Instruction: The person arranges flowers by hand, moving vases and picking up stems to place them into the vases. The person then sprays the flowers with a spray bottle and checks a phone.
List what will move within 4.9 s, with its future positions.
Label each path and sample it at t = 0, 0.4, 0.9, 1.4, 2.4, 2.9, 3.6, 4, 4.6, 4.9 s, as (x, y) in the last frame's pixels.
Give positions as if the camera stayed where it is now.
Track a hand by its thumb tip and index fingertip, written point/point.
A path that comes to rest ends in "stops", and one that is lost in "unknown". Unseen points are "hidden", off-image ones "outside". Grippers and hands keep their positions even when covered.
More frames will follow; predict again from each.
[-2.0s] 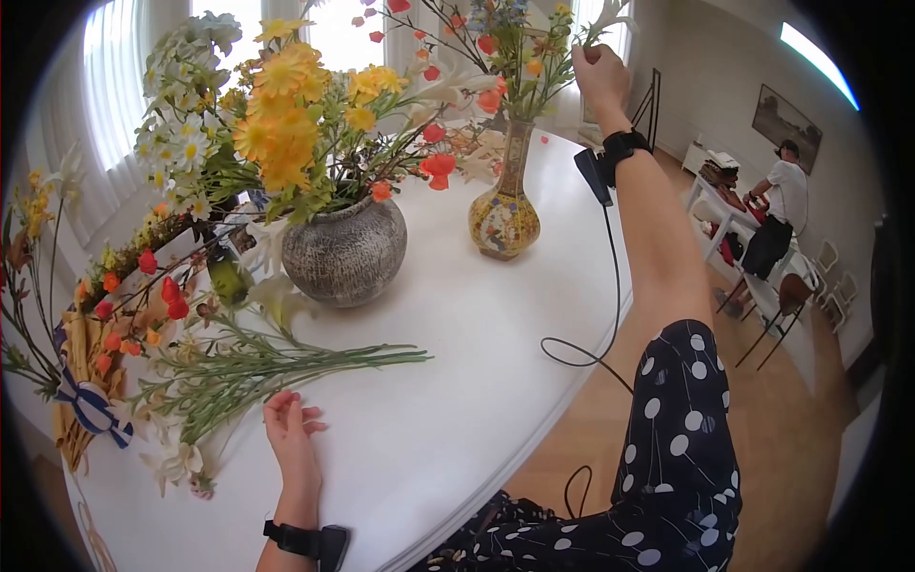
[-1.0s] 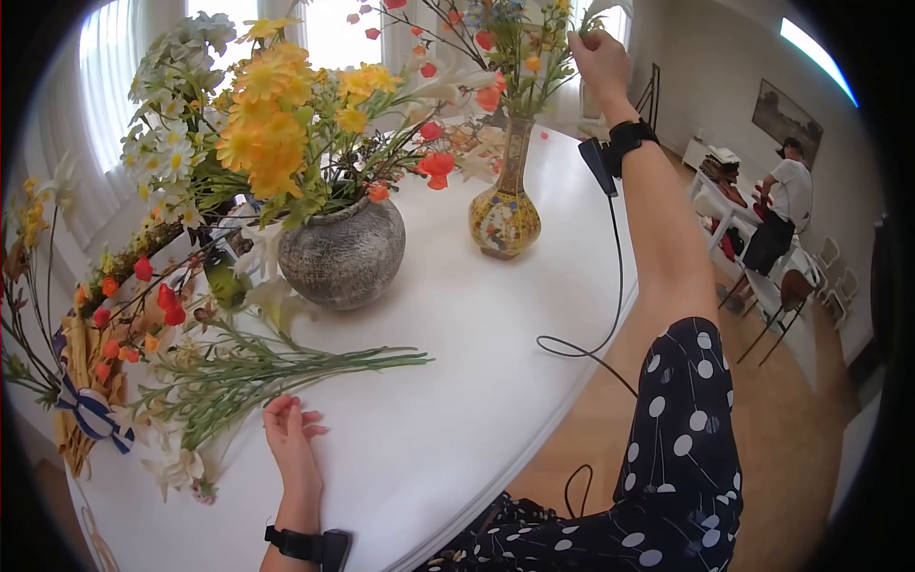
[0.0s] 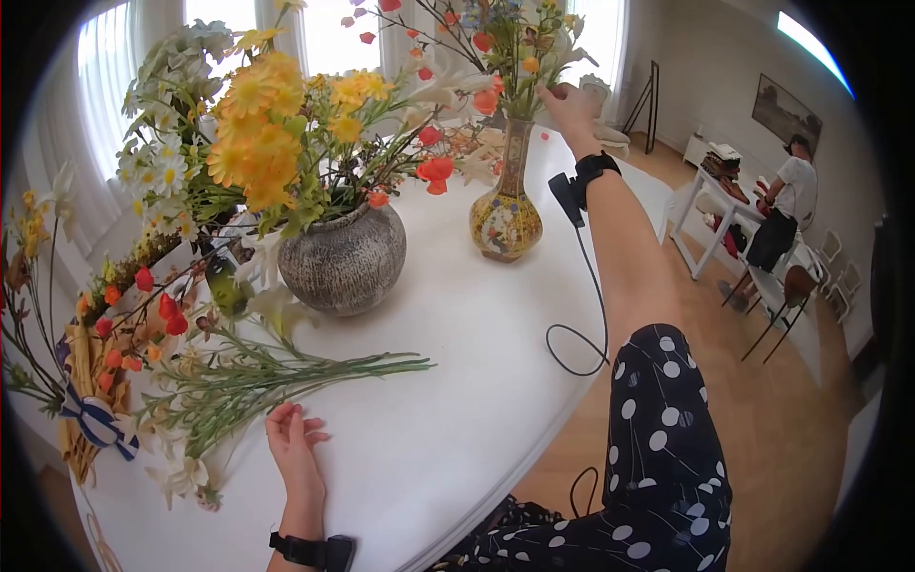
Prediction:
large white lily stem: (279, 312) (279, 312) (279, 312) (279, 312) (279, 312) (279, 312) (279, 312) (271, 309) (371, 284) (427, 210)
branched leafy stem with cream lilies: (253, 390) (253, 390) (253, 390) (253, 390) (216, 376) (228, 410) (236, 404) stops
bunch of leafy flower stems: (253, 370) (253, 370) (253, 370) (235, 383) (228, 395) (229, 398) (244, 384) stops
left hand: (296, 414)/(291, 405) (295, 415)/(292, 405) (294, 415)/(292, 406) (283, 414)/(281, 405) (256, 407)/(268, 406) (267, 411)/(273, 410) (275, 407)/(290, 413) stops
right hand: (537, 87)/(551, 95) (533, 97)/(547, 102) (431, 200)/(440, 200) (328, 390)/(324, 370) (283, 366)/(284, 358) (302, 414)/(305, 403) (282, 351)/(296, 339) (265, 336)/(287, 320) (325, 313)/(323, 290) (370, 214)/(375, 196)

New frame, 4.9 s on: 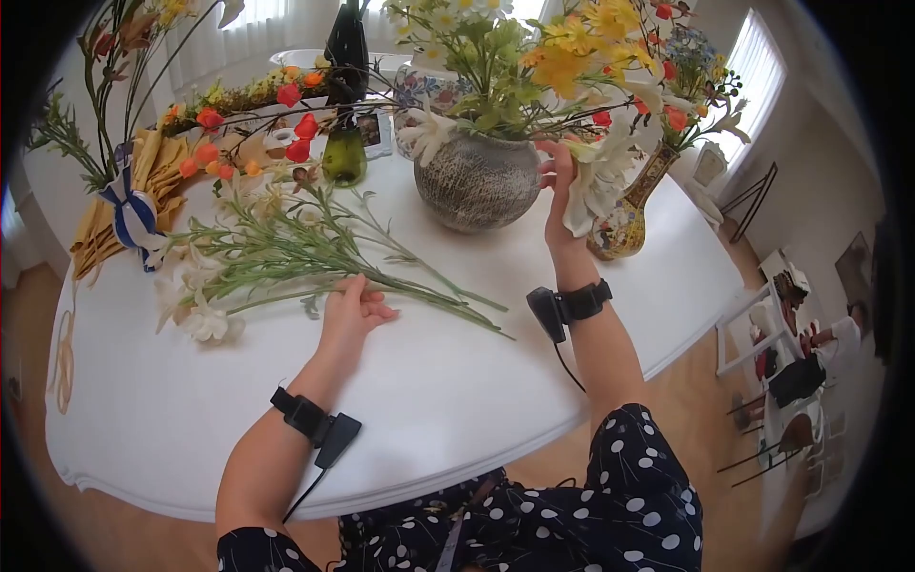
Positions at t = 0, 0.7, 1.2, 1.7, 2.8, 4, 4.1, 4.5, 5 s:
large white lily stem: (598, 172) (549, 141) (571, 148) (567, 143) (533, 132) (520, 149) (526, 147) (526, 146) (569, 154)
right hand: (561, 147)/(561, 138) (509, 144)/(521, 140) (530, 168)/(541, 149) (550, 149)/(564, 131) (525, 168)/(531, 144) (530, 174)/(541, 153) (539, 170)/(542, 156) (558, 151)/(552, 141) (604, 177)/(599, 165)

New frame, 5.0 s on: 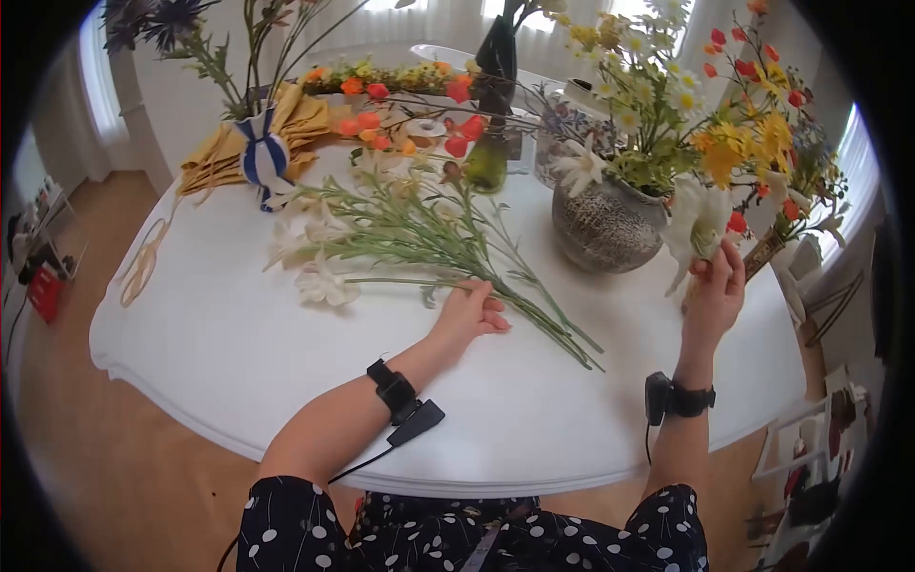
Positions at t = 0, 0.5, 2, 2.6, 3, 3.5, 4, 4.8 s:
large white lily stem: (696, 223) (790, 238) (687, 148) (724, 193) (661, 167) (657, 166) (666, 176) hidden
left hand: (484, 281)/(490, 291) (507, 303)/(512, 321) (506, 303)/(514, 315) (505, 302)/(513, 315) (503, 302)/(512, 314) (503, 301)/(512, 314) (499, 300)/(507, 312) (478, 277)/(486, 286)
right hand: (722, 253)/(719, 240) (811, 275)/(811, 254) (674, 141)/(673, 139) (733, 215)/(728, 208) (650, 193)/(643, 195) (646, 187)/(650, 191) (657, 200)/(660, 206) (513, 304)/(520, 294)

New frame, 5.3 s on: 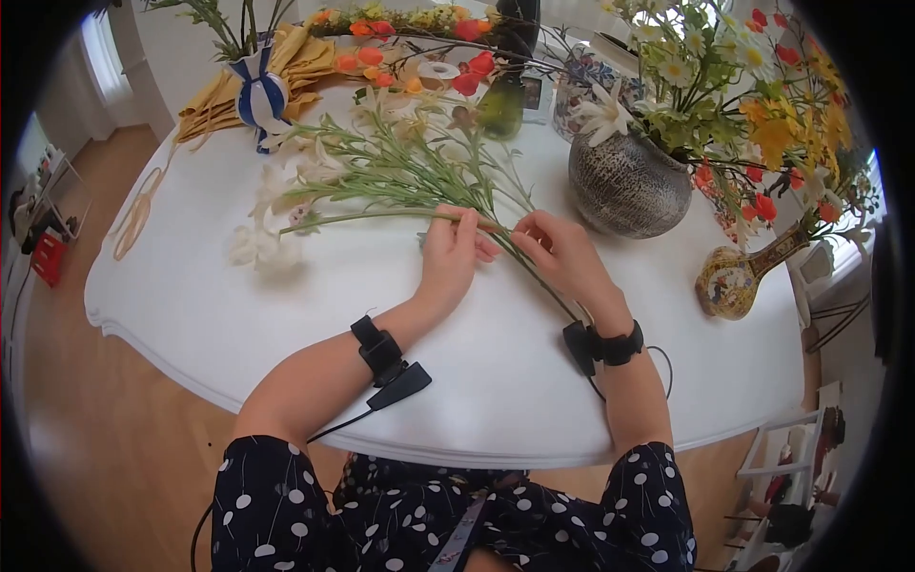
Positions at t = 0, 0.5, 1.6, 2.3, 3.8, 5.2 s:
white flower on a long bare stem: (369, 214) (344, 125) (67, 208) hidden outside (223, 13)
left hand: (470, 211)/(475, 217) (448, 201)/(478, 204) (46, 201)/(68, 198) unknown
right hand: (522, 238)/(525, 237) (497, 255)/(492, 268) (472, 278)/(462, 260) (449, 294)/(439, 286) stops

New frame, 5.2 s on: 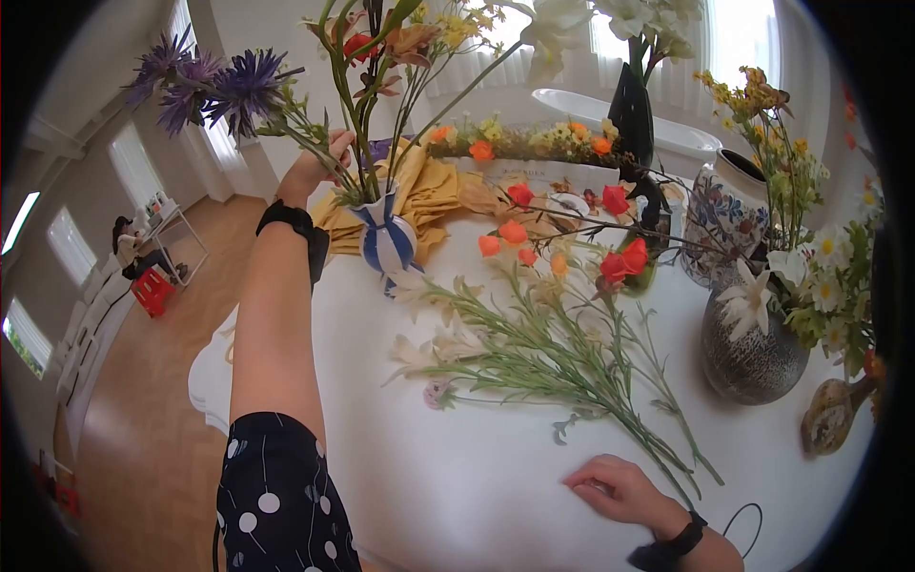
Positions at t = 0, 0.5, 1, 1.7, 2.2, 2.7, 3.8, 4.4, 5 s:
white flower on a long bare stem: (332, 136) (342, 149) (325, 159) hidden hidden hidden hidden hidden hidden
branched leafy stem with cream lilies: (550, 369) (550, 369) (550, 369) (550, 369) (550, 369) (550, 369) (524, 393) (520, 396) (486, 400)
bunch of leafy flower stems: (589, 355) (589, 355) (589, 355) (589, 355) (589, 355) (595, 369) (620, 417) (651, 444) (651, 444)
left hand: (354, 133)/(361, 143) (367, 155)/(373, 168) (328, 162)/(346, 163) (496, 403)/(510, 394) (529, 419)/(548, 413) (531, 421)/(551, 414) (549, 430)/(573, 418) (548, 432)/(564, 423) (508, 425)/(536, 399)
right hand: (578, 490)/(571, 485) (578, 490)/(571, 485) (577, 492)/(570, 486) (580, 496)/(572, 491) (584, 498)/(576, 490) (640, 451)/(638, 441) (624, 466)/(624, 445) (631, 459)/(627, 442) (636, 450)/(637, 434)

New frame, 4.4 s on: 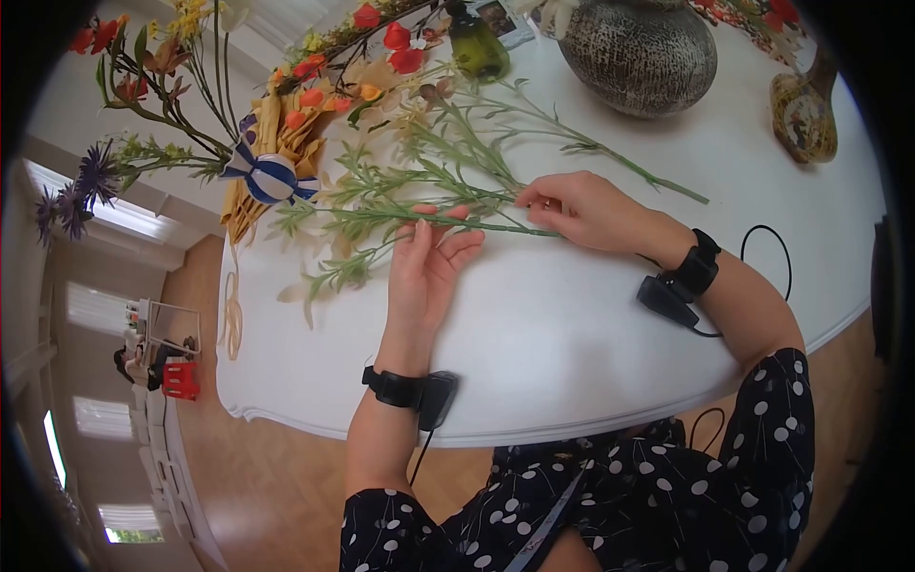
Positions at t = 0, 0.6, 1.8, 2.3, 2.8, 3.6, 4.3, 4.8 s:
branched leafy stem with cream lilies: (422, 217) (390, 237) (380, 236) (375, 228) (371, 227) (363, 238) stops
left hand: (418, 222)/(432, 206) (359, 232)/(373, 197) (330, 243)/(340, 216) (374, 231)/(387, 210) (392, 228)/(429, 217) (388, 235)/(358, 191) (382, 238)/(379, 207) (390, 243)/(385, 207)
right hand: (542, 210)/(527, 196) (551, 203)/(546, 188) (549, 193)/(547, 186) (524, 258)/(511, 247) (517, 235)/(508, 238) (512, 242)/(497, 241) (518, 235)/(516, 239) (519, 240)/(523, 242)

